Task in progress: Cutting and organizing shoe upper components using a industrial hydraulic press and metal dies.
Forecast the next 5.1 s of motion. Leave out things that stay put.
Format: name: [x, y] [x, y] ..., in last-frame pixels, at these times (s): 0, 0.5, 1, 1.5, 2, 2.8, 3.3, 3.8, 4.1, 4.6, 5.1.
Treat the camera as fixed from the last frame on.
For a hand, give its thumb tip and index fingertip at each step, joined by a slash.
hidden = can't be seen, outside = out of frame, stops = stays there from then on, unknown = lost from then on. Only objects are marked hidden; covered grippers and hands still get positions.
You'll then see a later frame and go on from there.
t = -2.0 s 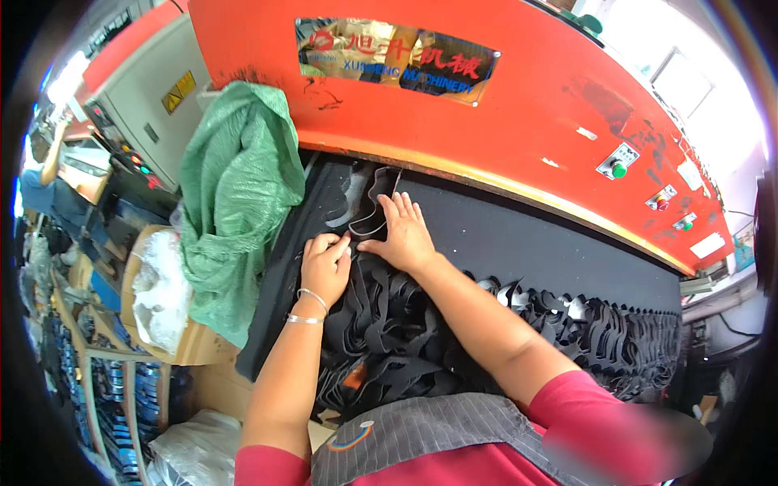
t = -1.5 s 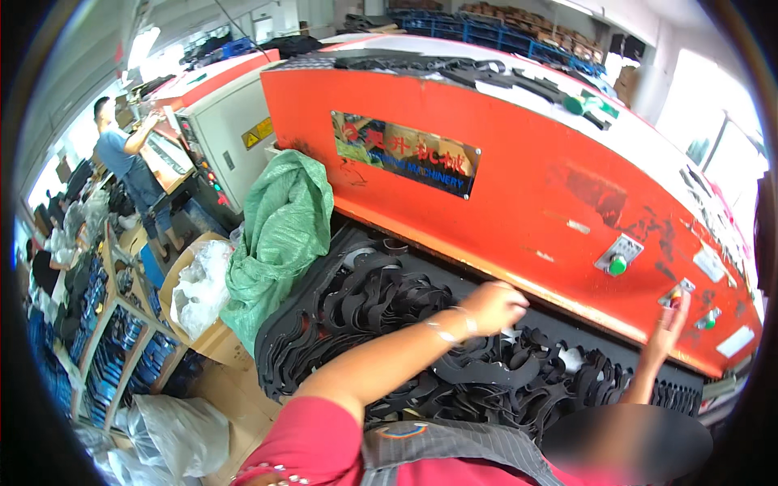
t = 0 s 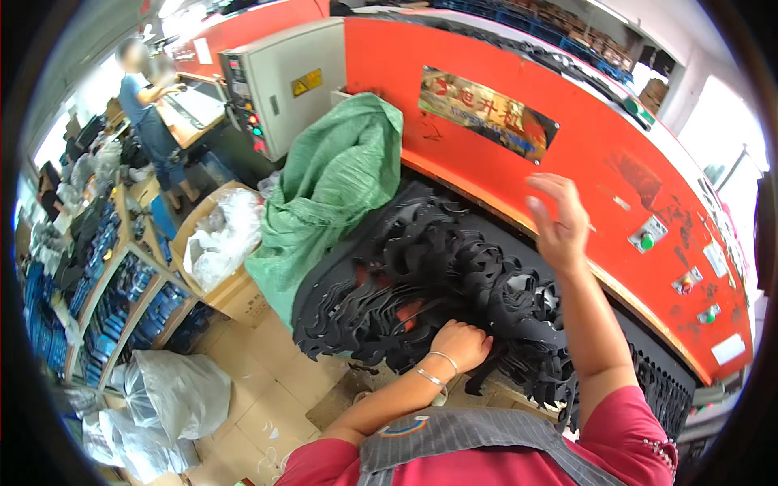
curved metal cutting die: hidden [445, 232] [435, 247] [438, 244] [440, 241] [470, 232] [478, 304] [536, 339] [627, 377] [565, 410] [577, 406]
layered black fabric sheet with cutouts on sliding board: [486, 298] [512, 350] stops
stack of black cut pieces: hidden hidden hidden hidden hidden [472, 242] [457, 291] [451, 301] [270, 194] [232, 274] [423, 451]
left hand: [490, 339]/[475, 344] [409, 296]/[408, 293] [386, 299]/[391, 285] [402, 288]/[400, 283] [401, 283]/[403, 281] [418, 280]/[415, 251] [494, 317]/[496, 287] [403, 239]/[427, 283] [216, 174]/[227, 188] [169, 244]/[175, 261] [293, 372]/[321, 373]
right hand: [530, 198]/[533, 181] [415, 271]/[418, 264] [405, 291]/[408, 288] [411, 288]/[411, 287] [413, 287]/[415, 284] [474, 260]/[490, 246] [470, 323]/[472, 316] [550, 359]/[550, 359] [620, 396]/[623, 395] [486, 458]/[494, 440] [523, 407]/[529, 392]

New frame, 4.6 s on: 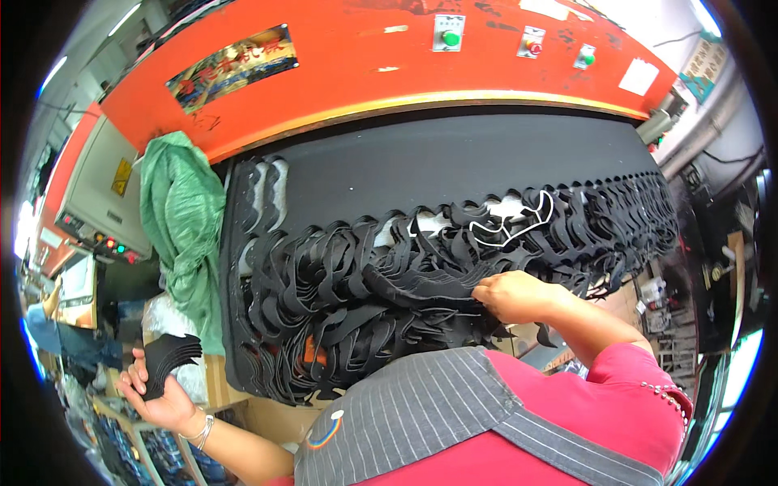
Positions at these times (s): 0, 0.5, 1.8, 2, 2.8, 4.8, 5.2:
curved metal cutting die: [511, 222] [518, 210] [507, 217] [511, 216] [314, 180] hidden hidden
stack of black cut pieces: [168, 358] [379, 362] [419, 277] [417, 290] [417, 290] hidden hidden
left hand: [118, 380]/[132, 387] [157, 362]/[164, 346] [356, 260]/[353, 250] [375, 277]/[352, 254] [312, 248]/[306, 239] [463, 60]/[453, 68] [459, 70]/[452, 79]
right hand: [486, 317]/[476, 297] [469, 251]/[464, 235] [488, 248]/[486, 206] [507, 259]/[486, 216] [340, 207]/[313, 204] unknown

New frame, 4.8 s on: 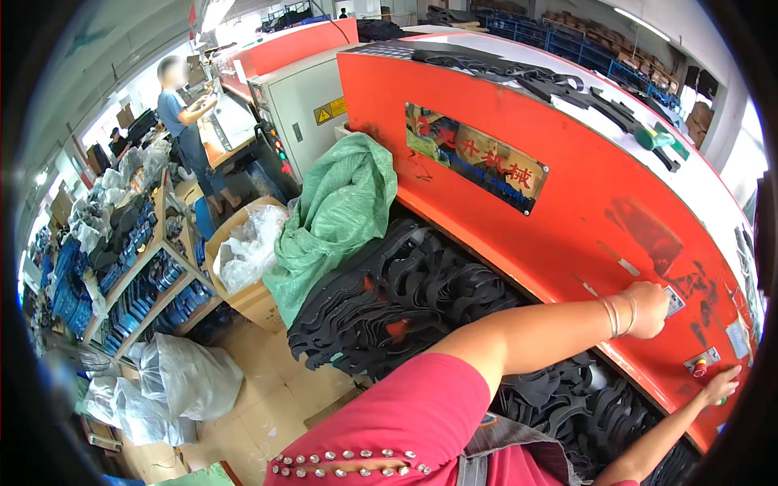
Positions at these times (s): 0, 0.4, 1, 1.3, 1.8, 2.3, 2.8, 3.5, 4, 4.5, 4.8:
curved metal cutting die: hidden hidden hidden hidden [474, 285] [461, 290] [420, 363] [480, 419] [520, 356] [489, 302] [492, 312]
layered black fabric sheet with cutouts on sliding board: [486, 310] [486, 310] [509, 343] [511, 345] [489, 400] stops
stack of black cut pieces: hidden hidden hidden hidden hidden [440, 290] [419, 387] [427, 429] [406, 456] [404, 423] [404, 423]
left hand: [655, 327]/[642, 324] [643, 335]/[631, 335] [489, 365]/[473, 368] [477, 378]/[462, 380] [400, 369]/[406, 360] [387, 364]/[397, 341] [423, 403]/[431, 366] [397, 359]/[419, 363] [376, 381]/[381, 390] [403, 371]/[409, 351] [423, 363]/[432, 336]

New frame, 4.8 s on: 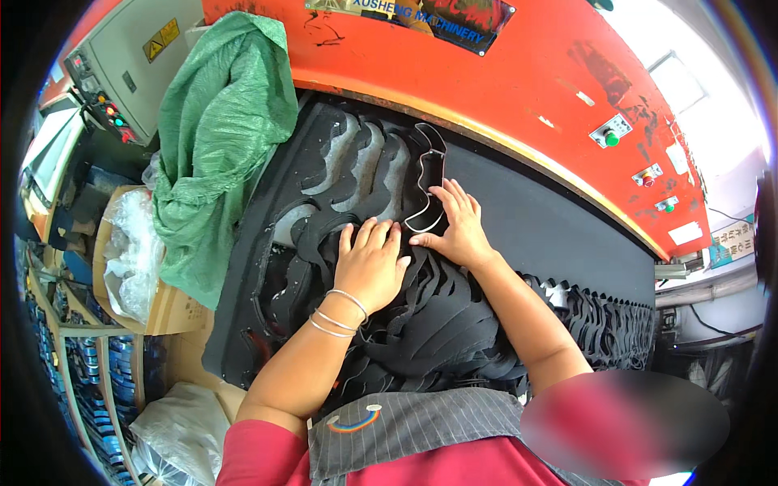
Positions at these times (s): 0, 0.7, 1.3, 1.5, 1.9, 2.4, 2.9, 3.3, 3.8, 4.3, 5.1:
curved metal cutting die: [427, 177] [407, 157] [407, 157] [407, 157] [407, 157] [407, 157] [407, 157] [411, 172] [496, 129] [497, 287] [556, 221]
layered black fabric sheet with cutouts on sliding board: [468, 267] [482, 225] [498, 215] [498, 215] [498, 215] [486, 216] [489, 254] [486, 276] stops
stack of black cut pieces: hidden hidden hidden hidden hidden hidden hidden hidden [500, 142] [483, 295] [347, 258]
left hand: [402, 260]/[394, 227] [405, 180]/[395, 152] [607, 155]/[591, 156] [591, 151]/[573, 152] [442, 242]/[427, 242] [450, 268]/[433, 262] [445, 353]/[433, 339] [454, 318]/[441, 320] [402, 293]/[388, 257] [529, 335]/[505, 290] [237, 250]/[274, 260]
right hand: [413, 241]/[437, 185] [523, 185]/[545, 136] [676, 191]/[678, 204] [675, 195]/[680, 204] [634, 184]/[647, 162] [478, 196]/[437, 167] [483, 267]/[461, 228] [399, 239]/[403, 229] [532, 126]/[521, 128] [519, 322]/[519, 314] [563, 273]/[567, 263]

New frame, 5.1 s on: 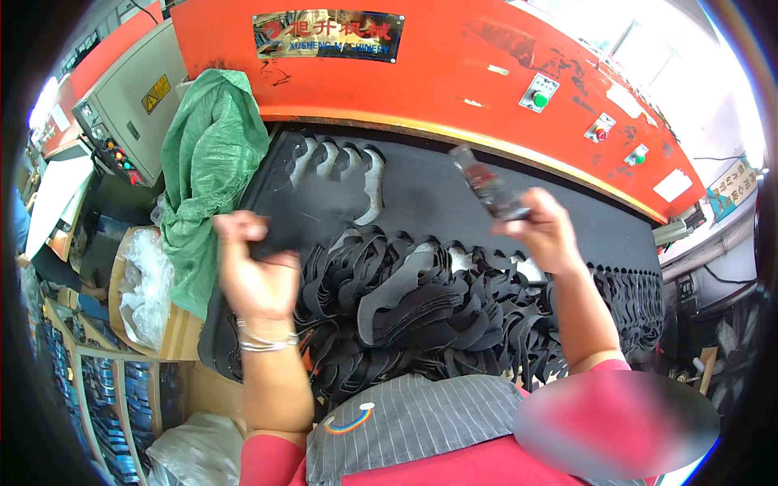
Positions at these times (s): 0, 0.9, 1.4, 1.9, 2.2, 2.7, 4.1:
curved metal cutting die: [489, 185] [399, 185] [399, 165] hidden hidden hidden [396, 189]
layered black fabric sheet with cutouts on sliding board: [444, 249] [444, 249] [452, 218] [460, 194] [460, 194] [442, 200] [452, 256]
stack of black cut pieces: [292, 231] [415, 280] [415, 280] hidden hidden hidden hidden
left hand: [213, 227]/[239, 234] [390, 260]/[378, 229] [380, 221]/[365, 188] [547, 150]/[537, 152] [539, 124]/[524, 133] [455, 260]/[437, 250] [378, 261]/[360, 235]
right hand: [502, 228]/[503, 217] [394, 244]/[408, 192] [407, 203]/[421, 153] [639, 151]/[649, 154] [642, 153]/[650, 158] [558, 176]/[557, 173] [386, 234]/[389, 230]

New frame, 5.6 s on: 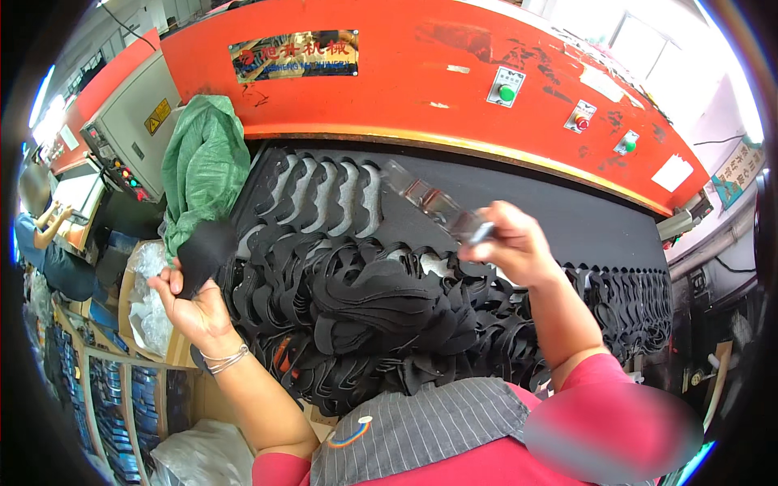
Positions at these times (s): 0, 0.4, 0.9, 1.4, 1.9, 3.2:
curved metal cutting die: [438, 204] [400, 188] [398, 191] [408, 149] [408, 149] hidden
layered black fabric sheet with cutouts on sliding board: [450, 261] [450, 261] [450, 261] [431, 231] [448, 195] [460, 217]
stack of black cut pieces: [204, 253] [399, 287] [399, 287] [399, 287] hidden hidden
left hand: [154, 275]/[174, 281] [337, 282]/[319, 254] [397, 274]/[383, 244] [388, 231]/[374, 202] [542, 128]/[535, 131] [415, 272]/[391, 262]
right hand: [469, 258]/[473, 235] [403, 246]/[402, 235] [401, 256]/[413, 206] [415, 221]/[430, 166] [647, 143]/[654, 150] [463, 274]/[488, 269]

